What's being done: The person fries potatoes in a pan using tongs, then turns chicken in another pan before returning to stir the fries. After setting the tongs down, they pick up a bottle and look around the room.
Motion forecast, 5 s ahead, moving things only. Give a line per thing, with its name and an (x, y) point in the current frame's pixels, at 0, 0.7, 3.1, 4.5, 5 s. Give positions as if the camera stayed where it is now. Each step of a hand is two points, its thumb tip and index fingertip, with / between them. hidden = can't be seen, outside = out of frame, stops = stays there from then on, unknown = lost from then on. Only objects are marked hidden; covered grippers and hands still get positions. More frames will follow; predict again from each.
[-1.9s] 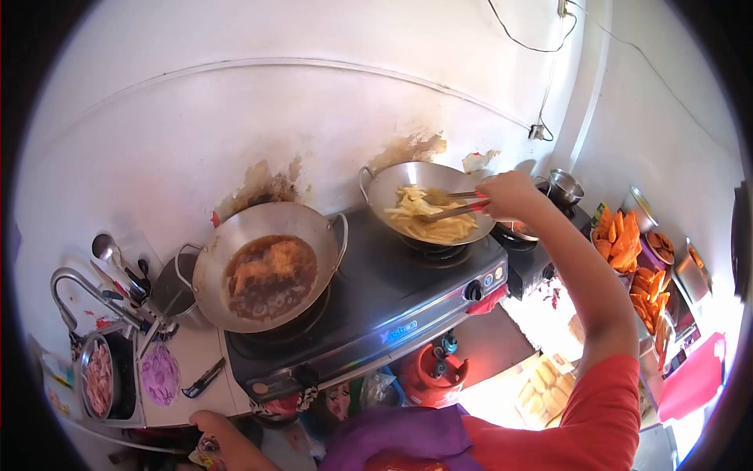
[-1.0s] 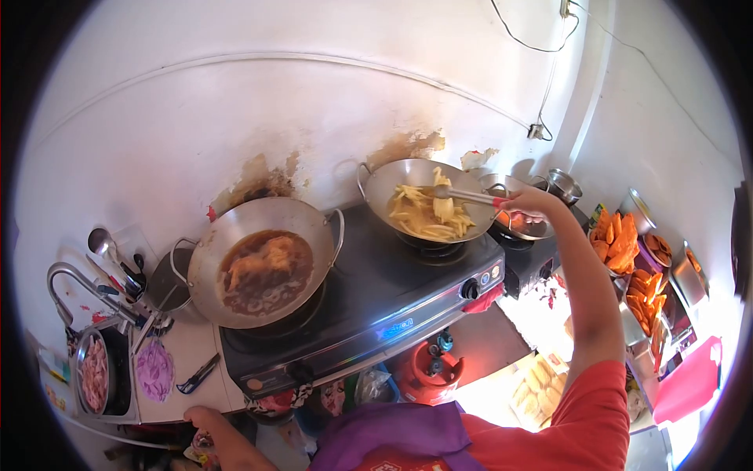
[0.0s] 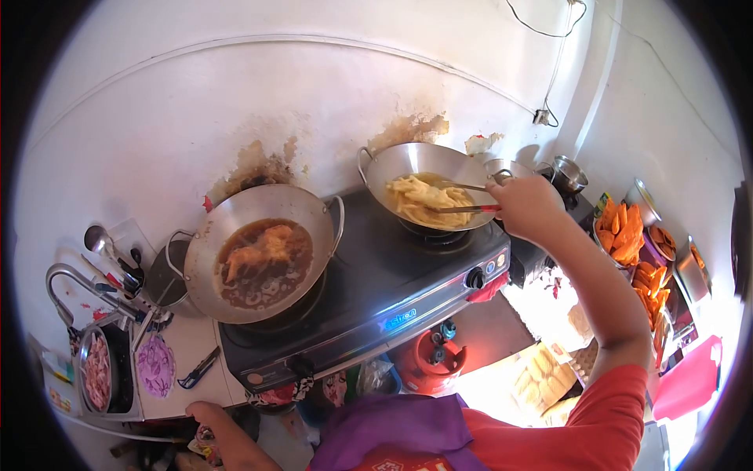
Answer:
metal tongs with red grips: (471, 199) (469, 180) (462, 171) (445, 157) (442, 163)
right hand: (503, 211)/(494, 190) (508, 189)/(504, 175) (495, 167)/(494, 156) (475, 151)/(471, 140) (471, 153)/(464, 141)

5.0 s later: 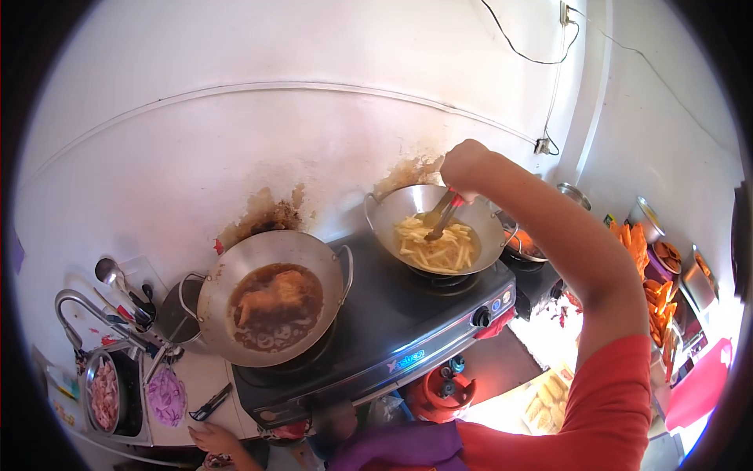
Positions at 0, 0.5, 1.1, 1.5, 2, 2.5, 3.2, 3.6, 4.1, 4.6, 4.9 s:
metal tongs with red grips: (446, 212) (454, 211) (496, 238) (469, 201) (488, 219) (471, 229) (496, 226) (408, 223) (307, 297) (342, 262) (478, 231)
batch of potato fries: (435, 244) (441, 242) (440, 244) (442, 247) (442, 247) (443, 248) (441, 248) (419, 265) stops
fried chicken piece: (287, 287) (287, 287) (287, 287) (287, 287) (287, 287) (287, 287) (287, 287) (287, 287) (285, 297) (287, 316) (287, 316)
right hand: (473, 201)/(466, 189) (484, 209)/(480, 196) (523, 245)/(523, 226) (490, 217)/(496, 205) (507, 229)/(513, 214) (494, 244)/(504, 230) (527, 241)/(530, 221) (460, 250)/(449, 216) (356, 305)/(335, 276) (398, 280)/(382, 240) (511, 258)/(511, 229)

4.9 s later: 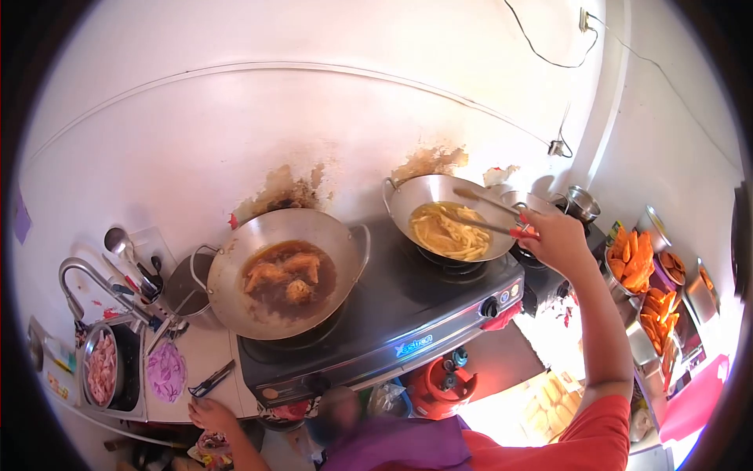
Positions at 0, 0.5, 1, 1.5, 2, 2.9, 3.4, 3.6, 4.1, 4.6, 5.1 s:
metal tongs with red grips: (494, 217) (487, 236) (507, 222) (493, 232) (516, 216) (497, 213) (496, 208) (483, 209) (471, 195) (466, 189) (468, 187)
right hand: (524, 244)/(526, 217) (511, 255)/(512, 236) (523, 239)/(532, 231) (522, 243)/(528, 235) (536, 237)/(544, 227) (520, 231)/(528, 226) (520, 224)/(527, 215) (505, 217)/(514, 208) (492, 190)/(499, 180) (486, 177)/(487, 167) (492, 172)/(488, 164)

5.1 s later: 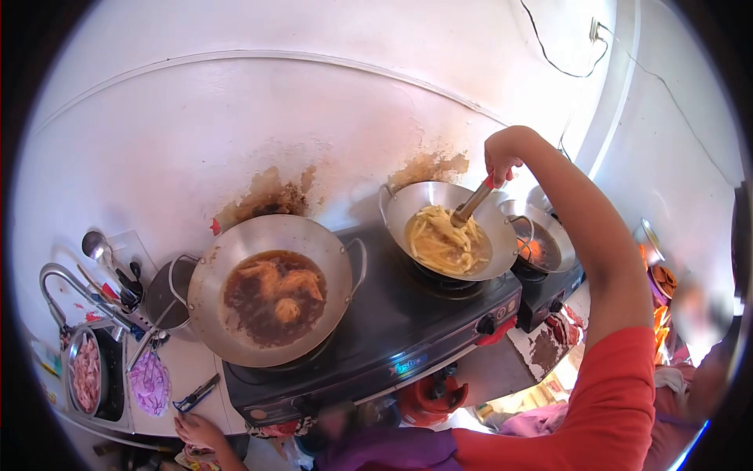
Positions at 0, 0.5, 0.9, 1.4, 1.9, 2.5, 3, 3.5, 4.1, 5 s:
metal tongs with red grips: (474, 201) (472, 200) (473, 201) (469, 189) (479, 204) (475, 199) (478, 206) (474, 202) (458, 202) (472, 210)
right hand: (502, 188)/(496, 177) (499, 186)/(495, 177) (499, 191)/(495, 183) (501, 188)/(498, 172) (511, 203)/(505, 184) (503, 202)/(508, 187) (512, 207)/(514, 190) (507, 201)/(504, 184) (484, 192)/(483, 179) (507, 204)/(500, 186)

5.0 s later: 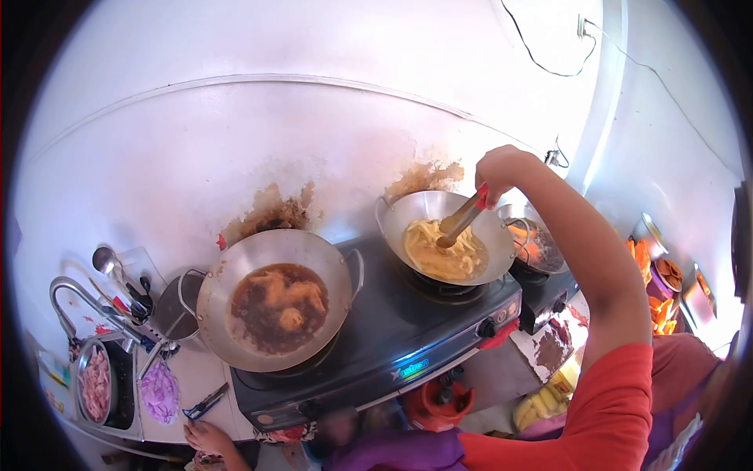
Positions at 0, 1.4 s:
right hand: (496, 208)/(489, 191) (491, 188)/(482, 177)

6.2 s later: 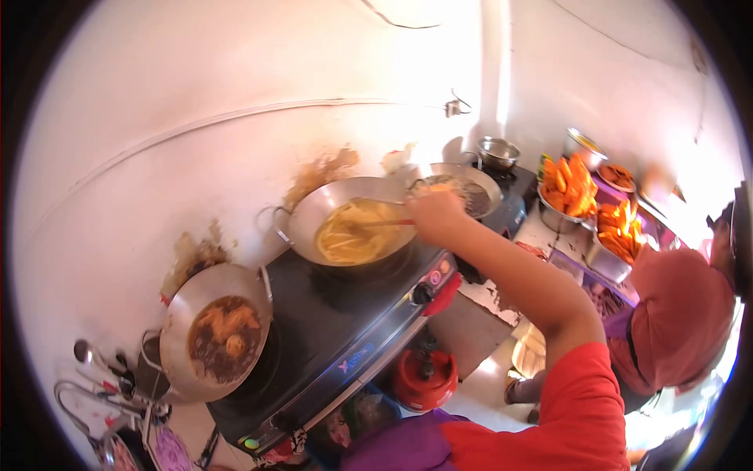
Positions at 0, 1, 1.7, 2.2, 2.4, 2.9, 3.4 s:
metal tongs with red grips: hidden (383, 223) (395, 200) (382, 196) (376, 194) (362, 190) (347, 187)

